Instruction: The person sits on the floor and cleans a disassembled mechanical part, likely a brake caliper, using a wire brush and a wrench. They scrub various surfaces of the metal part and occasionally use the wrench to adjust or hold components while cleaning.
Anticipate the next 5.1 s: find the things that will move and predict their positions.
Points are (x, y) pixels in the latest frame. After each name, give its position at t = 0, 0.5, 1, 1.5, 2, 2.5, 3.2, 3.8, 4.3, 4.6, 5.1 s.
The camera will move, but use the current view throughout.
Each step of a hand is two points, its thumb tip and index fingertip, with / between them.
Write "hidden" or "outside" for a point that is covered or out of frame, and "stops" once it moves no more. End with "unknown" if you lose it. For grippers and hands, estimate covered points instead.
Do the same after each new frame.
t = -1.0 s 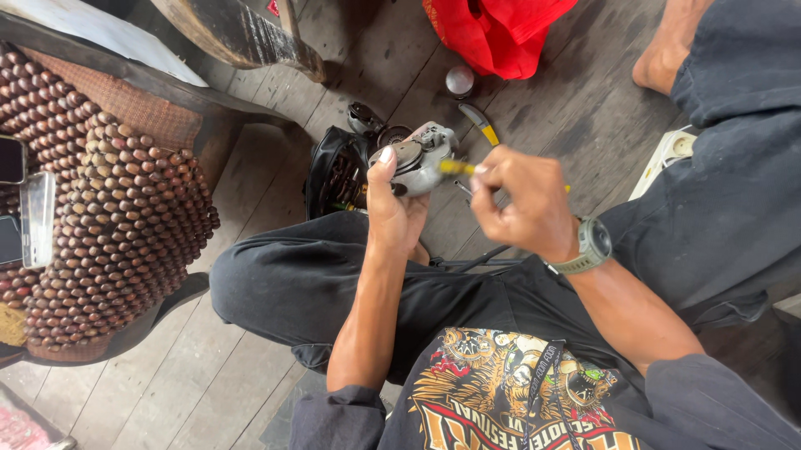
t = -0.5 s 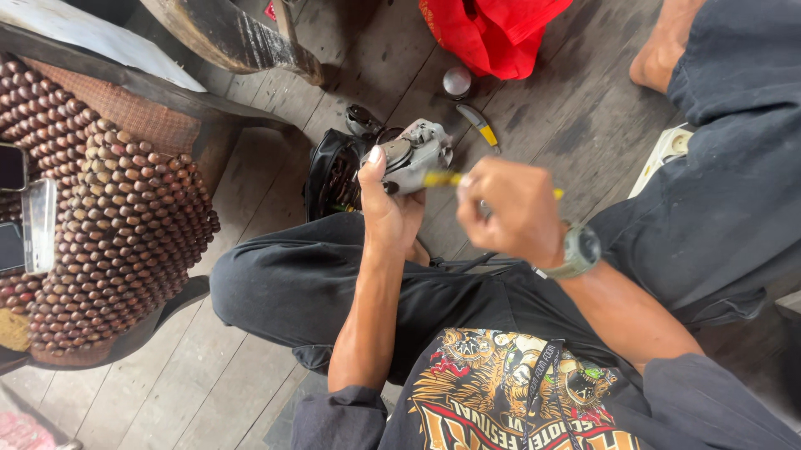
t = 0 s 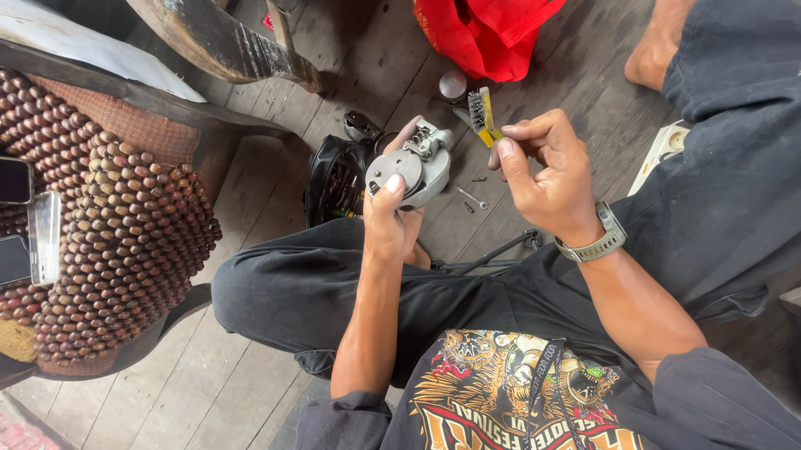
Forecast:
gray metal mechanical part: (412, 167) (429, 163) (440, 159) (440, 163) (432, 160) (425, 156) (429, 161) (430, 163) (424, 162) (424, 164) (429, 170)
yellow-handled wire brush: (503, 144) (504, 140) (505, 140) (530, 136) (531, 156) (504, 179) (521, 165) (535, 158) (530, 155) (520, 165) (527, 162)
left hand: (399, 180)/(414, 121) (452, 195)/(430, 129) (460, 174)/(435, 121) (458, 177)/(432, 133) (438, 171)/(421, 129) (417, 176)/(410, 129) (420, 186)/(417, 139) (419, 189)/(416, 139) (416, 180)/(416, 143) (415, 180)/(417, 147) (420, 182)/(433, 159)
right hand: (509, 137)/(510, 137) (504, 139)/(506, 135) (508, 142)/(512, 137) (521, 134)/(525, 129) (504, 156)/(500, 156) (474, 183)/(474, 190) (493, 171)/(490, 176) (511, 158)/(511, 163) (494, 168)/(496, 170) (488, 183)/(490, 185) (498, 178)/(498, 181)

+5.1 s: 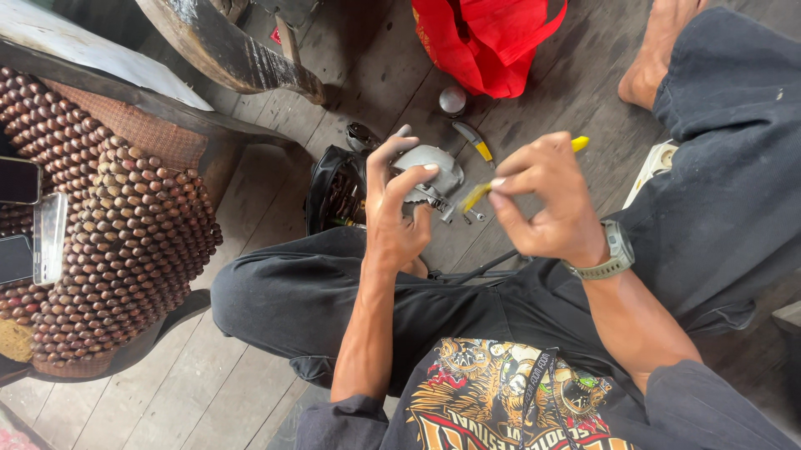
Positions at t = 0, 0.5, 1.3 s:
right hand: (494, 187)/(495, 189) (481, 203)/(487, 210) (491, 187)/(496, 191)

